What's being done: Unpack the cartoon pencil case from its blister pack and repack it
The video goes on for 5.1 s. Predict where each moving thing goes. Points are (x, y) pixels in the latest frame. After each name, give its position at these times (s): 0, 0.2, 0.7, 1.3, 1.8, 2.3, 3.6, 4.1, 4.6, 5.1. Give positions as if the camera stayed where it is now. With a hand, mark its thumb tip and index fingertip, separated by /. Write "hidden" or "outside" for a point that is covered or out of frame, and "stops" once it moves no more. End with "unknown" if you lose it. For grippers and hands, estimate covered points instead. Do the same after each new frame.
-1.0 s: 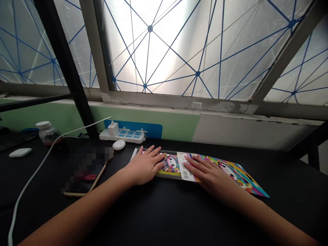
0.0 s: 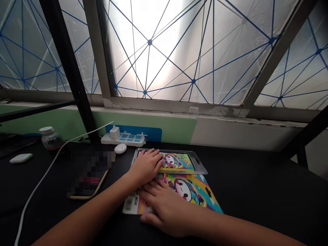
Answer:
cartoon pencil case: (166, 161) (166, 161) (165, 161) (165, 159) (177, 194) (180, 193) (177, 188) (176, 191) (175, 190) (174, 187)
left hand: (163, 160)/(164, 156) (163, 161)/(164, 155) (163, 161)/(163, 154) (159, 156)/(156, 143) (153, 204)/(163, 195) (146, 207)/(152, 175) (148, 179)/(147, 180) (150, 211)/(149, 169) (149, 211)/(143, 162) (146, 209)/(146, 169)
right hand: (140, 224)/(134, 194) (139, 212)/(133, 192) (175, 162)/(175, 157) (178, 163)/(179, 154) (215, 204)/(201, 193) (208, 215)/(198, 185) (202, 188)/(200, 181) (197, 188)/(193, 178) (169, 180)/(174, 178) (179, 190)/(180, 183)

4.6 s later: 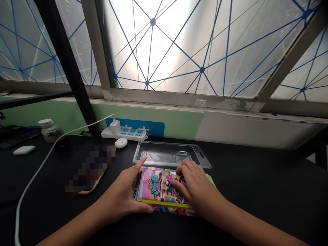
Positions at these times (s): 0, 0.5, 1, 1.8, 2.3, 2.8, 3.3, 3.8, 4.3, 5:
colorful cartoon backing card: (174, 202) (174, 202) (174, 202) (174, 202) (174, 202) (174, 202) (176, 193) (186, 207) (207, 200) (222, 176)
clear plastic blister tray: (172, 154) (172, 154) (172, 154) (172, 154) (172, 154) (172, 154) (172, 154) (173, 155) (165, 155) (165, 154)
cartoon pencil case: (177, 189) (177, 187) (176, 189) (178, 185) (180, 155) (170, 153) (172, 153) (168, 154) (162, 158) (161, 161)
left hand: (149, 210)/(143, 158) (146, 208)/(146, 165) (140, 205)/(144, 166) (142, 197)/(139, 155) (152, 156)/(144, 133) (154, 154)/(150, 143) (171, 160)/(168, 140) (168, 158)/(166, 146) (162, 163)/(163, 150) (162, 168)/(164, 154)
right hand: (171, 178)/(176, 176) (181, 191)/(183, 183) (222, 239)/(208, 194) (212, 200)/(208, 174) (215, 172)/(210, 153) (198, 162)/(190, 151) (188, 220)/(174, 183) (189, 189)/(191, 183) (206, 169)/(214, 177) (206, 160)/(206, 162)

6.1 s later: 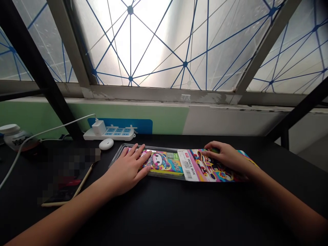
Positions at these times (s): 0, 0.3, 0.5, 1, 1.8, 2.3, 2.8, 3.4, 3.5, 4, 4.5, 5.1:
colorful cartoon backing card: (221, 165) (209, 172) (211, 171) (207, 170) (177, 172) (164, 173) (165, 177) (164, 153) (165, 153) (162, 160) (167, 161) (189, 163)
clear plastic blister tray: (153, 162) (161, 168) (170, 168) (161, 168) (162, 165) (163, 163) (164, 164) (166, 163) (166, 163) hidden hidden (144, 161)
cartoon pencil case: (152, 161) (158, 168) (164, 168) (159, 167) (160, 163) (160, 161) (163, 163) (164, 163) (164, 163) hidden hidden (145, 160)
left hand: (151, 167)/(152, 152) (161, 174)/(162, 156) (151, 155)/(154, 146) (142, 149)/(146, 141) (153, 165)/(150, 149) (150, 171)/(152, 171) (154, 170)/(150, 150) (154, 170)/(156, 147) (152, 166)/(155, 145) (150, 172)/(153, 162) (156, 176)/(149, 147) (154, 173)/(150, 149)
right hand: (202, 151)/(204, 152) (193, 155)/(196, 157) (196, 155)/(198, 157) (192, 162)/(189, 152) (187, 163)/(191, 158) (186, 177)/(182, 175) (183, 169)/(180, 154) (186, 175)/(187, 148) (186, 174)/(188, 152) (181, 179)/(175, 166) (190, 187)/(178, 165) (191, 182)/(177, 162)

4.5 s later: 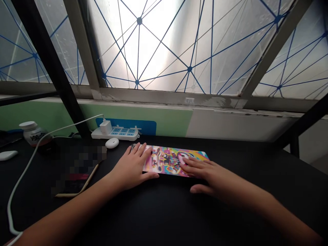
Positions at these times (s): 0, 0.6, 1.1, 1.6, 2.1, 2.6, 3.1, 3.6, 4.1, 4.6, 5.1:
colorful cartoon backing card: (170, 161) (191, 164) (201, 166) (240, 176) (176, 206) (166, 190) stops
clear plastic blister tray: hidden (148, 160) (152, 158) (156, 162) (166, 159) (164, 159) (162, 156) stops
cartoon pencil case: hidden (148, 160) (154, 159) (159, 159) (165, 156) (165, 156) (163, 155) (163, 154) (167, 178) (170, 189) (174, 193)
left hand: (159, 175)/(152, 148) (157, 172)/(153, 149) (155, 164)/(157, 151) (152, 161)/(155, 150) (160, 157)/(160, 148) (159, 159)/(159, 149) (159, 159)/(158, 148) (157, 156)/(155, 140) (143, 182)/(150, 170) (138, 209)/(139, 167) (140, 210)/(138, 165)
right hand: (192, 188)/(180, 166) (193, 184)/(179, 163) (180, 176)/(170, 159) (231, 180)/(215, 165) (150, 241)/(138, 203) (163, 174)/(159, 175) (176, 160)/(178, 151) (177, 160)/(178, 148) (202, 189)/(191, 181) (199, 212)/(191, 186) (203, 171)/(200, 170)

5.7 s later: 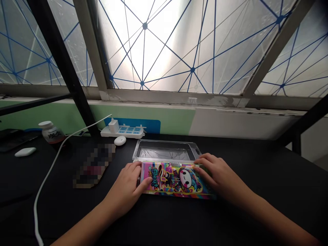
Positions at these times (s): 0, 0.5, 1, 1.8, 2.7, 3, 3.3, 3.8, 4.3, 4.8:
colorful cartoon backing card: (172, 189) (172, 189) (172, 189) (172, 189) (172, 189) (172, 189) (172, 176) (174, 180) (169, 187) (201, 157)
clear plastic blister tray: (168, 150) (168, 150) (168, 150) (168, 150) (168, 150) (168, 150) (169, 150) (153, 149) (148, 149) (149, 150)
cartoon pencil case: (175, 179) (171, 178) (170, 180) (173, 176) (166, 150) (167, 150) (166, 150) (150, 151) stops
left hand: (149, 177)/(147, 173) (147, 194)/(141, 155) (146, 193)/(146, 163) (136, 174)/(140, 159) (154, 151)/(148, 141) (161, 147)/(156, 138) (179, 149)/(171, 138) (163, 151)/(158, 141) (162, 151)/(156, 141) (161, 154)/(157, 142)
right hand: (195, 170)/(193, 167) (167, 172)/(171, 167) (179, 190)/(178, 181) (202, 185)/(199, 165) (185, 157)/(181, 149) (179, 176)/(173, 167) (175, 202)/(166, 170) (175, 183)/(176, 173) (174, 180)/(181, 180) (194, 148)/(197, 153)

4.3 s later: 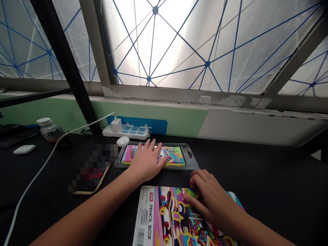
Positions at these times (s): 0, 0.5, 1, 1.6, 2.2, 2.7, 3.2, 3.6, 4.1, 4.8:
colorful cartoon backing card: (190, 217) (224, 170) (226, 168) (226, 163) (223, 172) (225, 175) (178, 167) (182, 169) (178, 172) (177, 154)
clear plastic blister tray: (156, 155) (157, 157) (156, 158) (156, 158) (166, 165) (176, 167) (174, 165) (173, 164) (172, 162) (178, 161)
cartoon pencil case: (154, 155) (154, 156) (154, 157) (154, 158) (163, 165) (172, 167) (172, 164) (173, 163) (173, 161) (177, 161)
left hand: (170, 157)/(162, 144) (169, 160)/(164, 145) (169, 160)/(164, 146) (169, 160)/(165, 146) (178, 152)/(180, 148) (144, 132)/(155, 137) (146, 135)/(154, 137) (168, 158)/(163, 146) (176, 175)/(170, 167) (171, 177)/(174, 145)
right hand: (185, 193)/(193, 192) (208, 154)/(209, 159) (192, 153)/(195, 159) (196, 148)/(198, 152) (189, 152)/(190, 159) (204, 168)/(197, 152) (160, 159)/(163, 147) (196, 164)/(199, 157) (196, 177)/(191, 177) (196, 165)/(198, 143)

